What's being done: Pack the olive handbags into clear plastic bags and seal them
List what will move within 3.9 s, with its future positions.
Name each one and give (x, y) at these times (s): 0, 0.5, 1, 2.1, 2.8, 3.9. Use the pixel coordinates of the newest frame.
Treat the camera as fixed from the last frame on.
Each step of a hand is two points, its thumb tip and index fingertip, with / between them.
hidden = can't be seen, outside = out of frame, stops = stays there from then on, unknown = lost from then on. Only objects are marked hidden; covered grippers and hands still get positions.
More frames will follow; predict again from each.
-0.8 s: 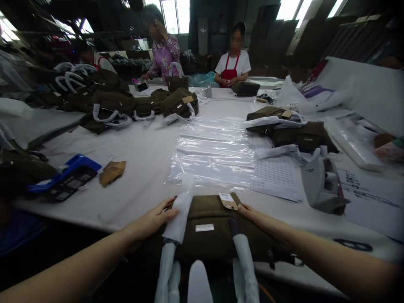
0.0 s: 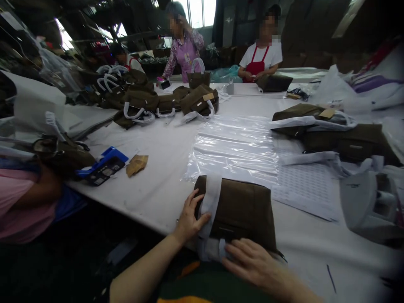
olive handbag with wrapped handles: (235, 215) (230, 206) (228, 206) (230, 203) (226, 183) (226, 183)
left hand: (208, 215)/(203, 198) (257, 205)/(255, 190) (214, 155)/(216, 155) (222, 207)/(226, 186) (218, 165)/(215, 165) (207, 164)/(204, 161)
right hand: (239, 257)/(227, 253) (246, 244)/(245, 250) (262, 208)/(265, 206) (234, 201)/(233, 184) (244, 169)/(244, 173) (257, 172)/(253, 174)

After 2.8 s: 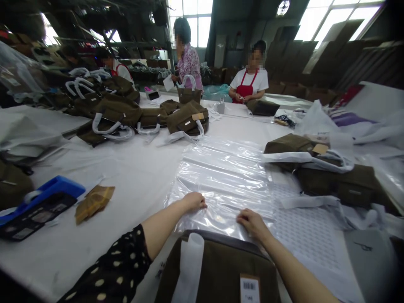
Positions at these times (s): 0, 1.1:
left hand: (207, 206)/(203, 206) (193, 211)/(189, 207)
right hand: (239, 215)/(239, 220) (256, 225)/(252, 227)

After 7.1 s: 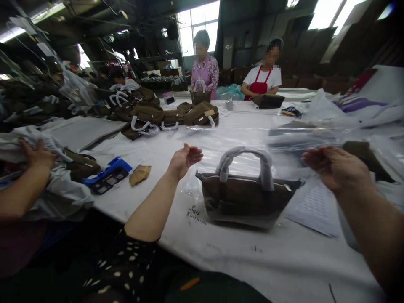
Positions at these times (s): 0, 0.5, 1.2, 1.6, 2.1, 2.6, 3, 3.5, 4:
olive handbag with wrapped handles: (245, 200) (239, 169) (234, 194) (234, 188) stops
clear plastic bag: (246, 179) (243, 177) (232, 210) (234, 202) stops
left hand: (188, 142)/(196, 149) (185, 162)/(190, 173) (230, 218)/(236, 198) (288, 202)/(291, 204) (312, 215)/(306, 214) (312, 217)/(310, 214) (317, 219)/(312, 213) (311, 216)/(311, 214) (246, 195)/(250, 190)
right hand: (319, 148)/(321, 150) (309, 181)/(307, 185) (254, 227)/(251, 205) (315, 226)/(313, 217) (318, 222)/(316, 217) (318, 223)/(315, 224) (318, 225)/(318, 222) (322, 232)/(321, 232) (293, 195)/(292, 197)

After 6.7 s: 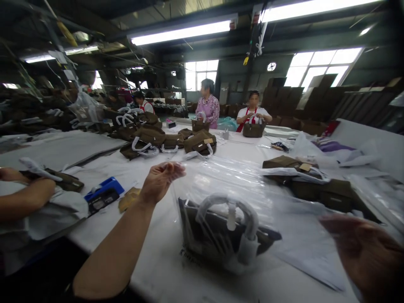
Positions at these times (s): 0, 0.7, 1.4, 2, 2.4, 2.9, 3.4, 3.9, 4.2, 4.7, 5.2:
olive handbag with wrapped handles: (224, 236) (233, 195) (230, 224) (236, 231) (238, 231) (231, 225) (233, 228) (232, 223) (233, 231) (236, 230) (238, 229)
clear plastic bag: (230, 219) (239, 201) (231, 257) (234, 255) (238, 256) (231, 241) (233, 250) (234, 247) (236, 255) (239, 256) (238, 252)
left hand: (174, 165)/(178, 165) (166, 175)/(173, 178) outside (227, 239)/(225, 238) (226, 248)/(228, 240) (229, 245)/(228, 234) (229, 246)/(225, 233) (225, 249)/(214, 233) (226, 250)/(226, 238) (222, 248)/(224, 238) outside
right hand: (355, 218)/(346, 221) (345, 191)/(339, 195) outside/(225, 302) outside outside outside outside (217, 239)/(222, 236) (246, 219)/(249, 212) (286, 231)/(266, 223) (283, 288)/(275, 286)

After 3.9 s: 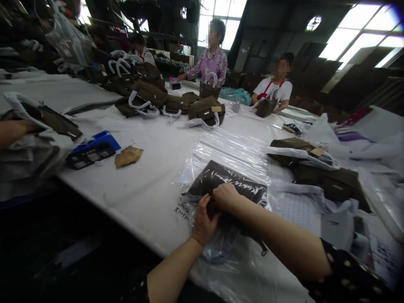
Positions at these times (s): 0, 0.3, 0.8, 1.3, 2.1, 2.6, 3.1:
olive handbag with wrapped handles: (229, 192) (228, 199) (232, 199) (234, 198) (225, 211) (219, 207) (219, 201)
clear plastic bag: (226, 212) (227, 219) (231, 221) (230, 220) (221, 222) (217, 216) (218, 210)
left hand: (217, 213)/(209, 199) (218, 214)/(220, 204) (215, 212)/(218, 204) (208, 289)/(215, 268) (212, 240)/(214, 221) (211, 224)/(211, 206) (213, 221)/(211, 203)
right hand: (212, 204)/(216, 202) (244, 190)/(249, 184) (283, 206)/(265, 196) (268, 250)/(260, 247) (240, 250)/(242, 264) (329, 267)/(335, 266) (392, 269)/(395, 272)

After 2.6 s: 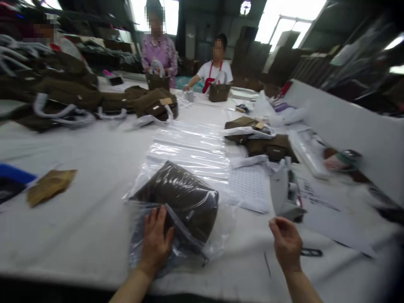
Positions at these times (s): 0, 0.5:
right hand: (273, 224)/(278, 220) (311, 205)/(315, 205)

